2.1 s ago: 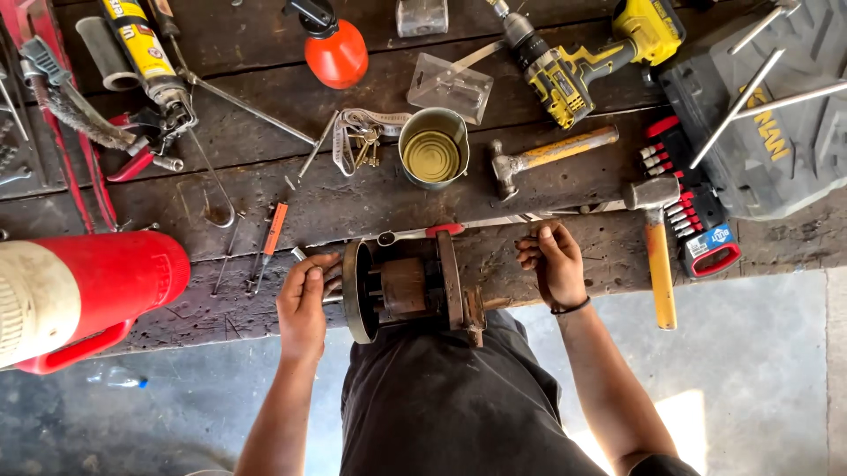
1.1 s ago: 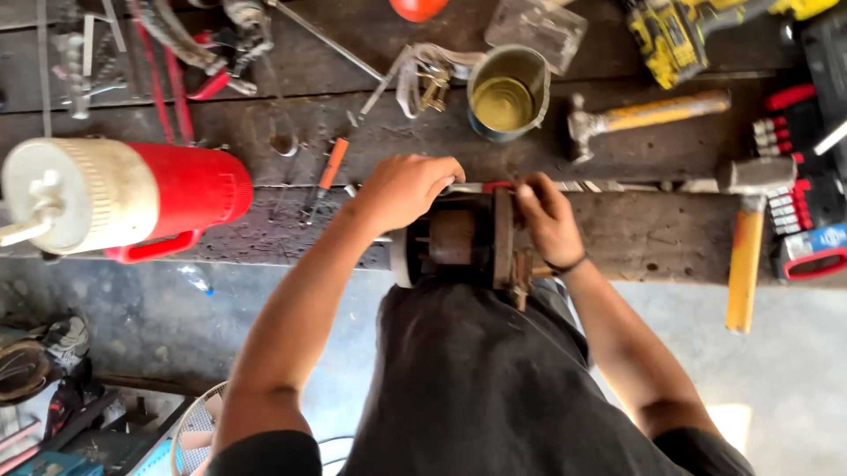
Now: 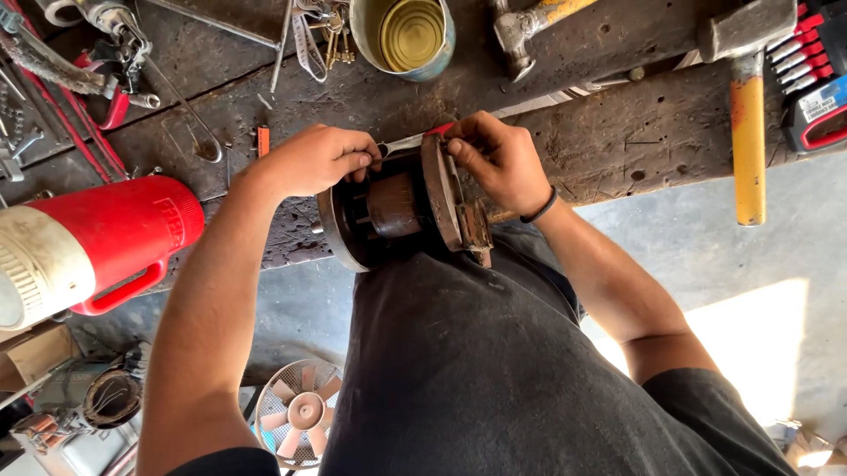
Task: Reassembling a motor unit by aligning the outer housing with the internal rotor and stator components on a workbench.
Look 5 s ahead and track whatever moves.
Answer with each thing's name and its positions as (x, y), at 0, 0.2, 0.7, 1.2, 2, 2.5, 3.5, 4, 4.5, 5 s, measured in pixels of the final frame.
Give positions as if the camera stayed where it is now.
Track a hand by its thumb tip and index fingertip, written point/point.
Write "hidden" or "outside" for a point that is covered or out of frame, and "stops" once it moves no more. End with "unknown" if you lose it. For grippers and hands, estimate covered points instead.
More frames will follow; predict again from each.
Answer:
motor assembly with rotor and round end covers: (398, 205) (395, 206) (400, 202) (393, 207) (390, 205) (380, 210) (385, 210) stops
left hand: (366, 156)/(377, 167) (353, 151)/(368, 156) (285, 184)/(286, 179) (296, 175)/(302, 159) (305, 180)/(306, 163) (297, 193)/(285, 155) (306, 193)/(307, 171) (313, 189)/(303, 161) (315, 184)/(312, 177) (325, 185)/(322, 165)
right hand: (454, 139)/(455, 138) (445, 140)/(450, 136) (444, 132)/(451, 125) (366, 169)/(366, 151) stops

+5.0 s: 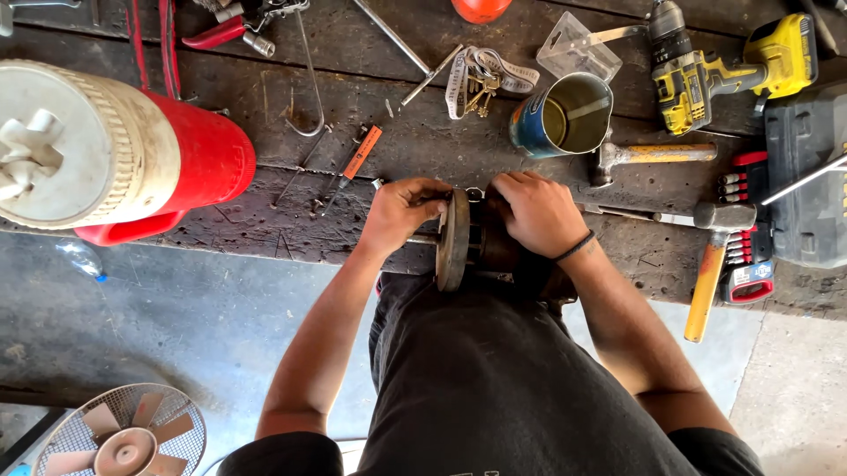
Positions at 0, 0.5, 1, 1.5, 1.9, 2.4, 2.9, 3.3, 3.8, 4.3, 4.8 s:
long thin through-bolt: (337, 173) (337, 173) (337, 173) (337, 173) (337, 173) (337, 173) (337, 183) (492, 285) (559, 310) (562, 297) (541, 295)
left hand: (446, 204)/(447, 187) (442, 198)/(449, 187) (443, 198)/(449, 189) (445, 202)/(450, 184) (444, 198)/(448, 184) (418, 189)/(415, 161) (347, 193)/(342, 174) (449, 282)/(470, 270) (504, 313)/(548, 298) (501, 307)/(552, 291) (513, 309)/(549, 285)
right hand: (500, 204)/(502, 198) (500, 202)/(502, 198) (496, 203)/(502, 191) (496, 198)/(507, 201) (496, 203)/(504, 200) (533, 189)/(539, 186) (614, 238)/(611, 239) (595, 302)/(574, 283) (597, 313)/(581, 323) (600, 306)/(581, 296) (618, 286)/(616, 280)

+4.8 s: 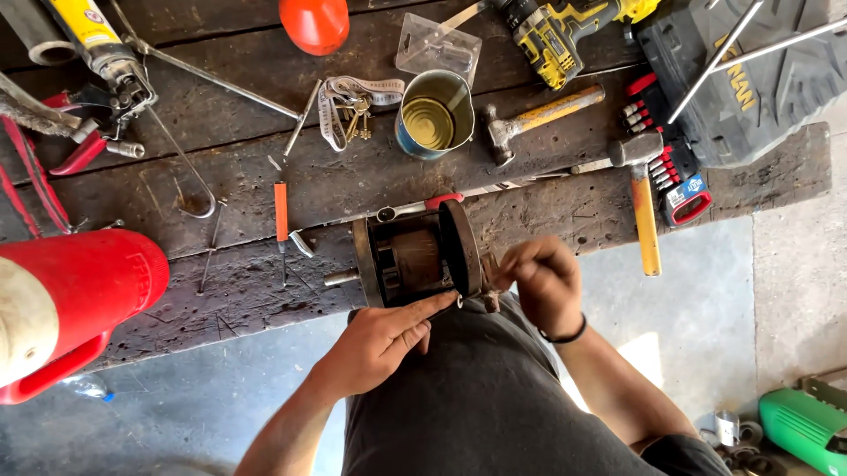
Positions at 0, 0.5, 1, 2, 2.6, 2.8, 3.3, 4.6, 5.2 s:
long thin through-bolt: (450, 303) (474, 298) (502, 302) (497, 278) (505, 266) (541, 257) (530, 270) (486, 269) (425, 271)
small metal nut: hidden hidden (506, 303) (527, 226) stops
left hand: (426, 326)/(453, 292) (468, 317)/(471, 304) (493, 316)/(498, 314) (497, 278)/(497, 278) (492, 267)/(474, 242) (456, 255)/(457, 238) (489, 303)/(505, 250) (416, 278)/(408, 280) (410, 265)/(399, 265)
right hand: (519, 268)/(515, 263) (485, 301)/(476, 290) (536, 307)/(515, 296) (545, 231)/(549, 210) (573, 260)/(558, 253) (578, 251)/(567, 249) (570, 271)/(560, 269) (494, 268)/(494, 253) (449, 318)/(449, 286)

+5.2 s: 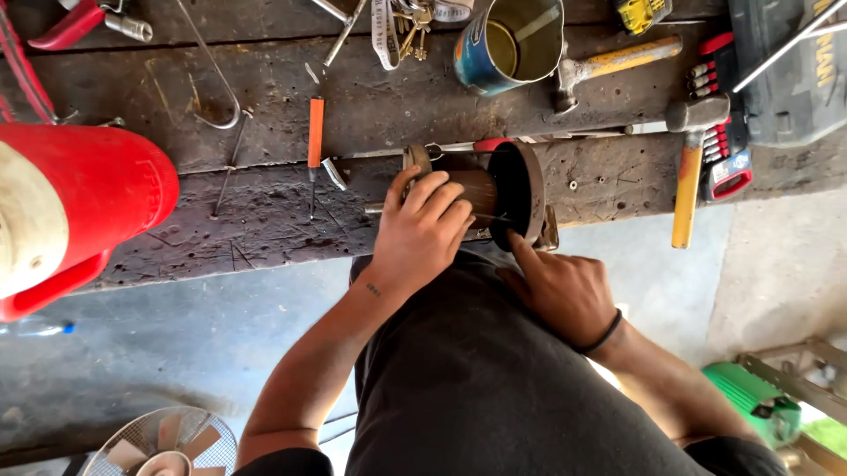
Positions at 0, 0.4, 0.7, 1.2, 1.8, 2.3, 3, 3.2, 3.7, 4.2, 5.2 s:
motor assembly with rotor and round end covers: (472, 198) (481, 188) (482, 183) (476, 183) (485, 186) (469, 181) (483, 182) (480, 183) (482, 177) (480, 176) (469, 188)
long thin through-bolt: (490, 217) (504, 211) (510, 207) (502, 200) (519, 211) (485, 199) (501, 199) (500, 193) (499, 173) (500, 162) hidden
left hand: (478, 207)/(465, 207) (475, 208)/(460, 206) (469, 203)/(456, 203) (468, 195)/(455, 195) (470, 197)/(458, 200) (469, 193)/(457, 194) (473, 188)/(462, 192) (476, 180)/(463, 181) (476, 170)/(465, 167) (474, 158)/(465, 157) (441, 214)/(417, 146)
right hand: (509, 269)/(513, 236) (507, 248)/(507, 241) (516, 243)/(515, 232) (499, 233)/(495, 232) (500, 249)/(508, 236) (487, 246)/(497, 233) (483, 240)/(492, 240) (473, 241)/(479, 242) (495, 227)/(505, 241) (548, 190)/(554, 176) (508, 195)/(512, 181)

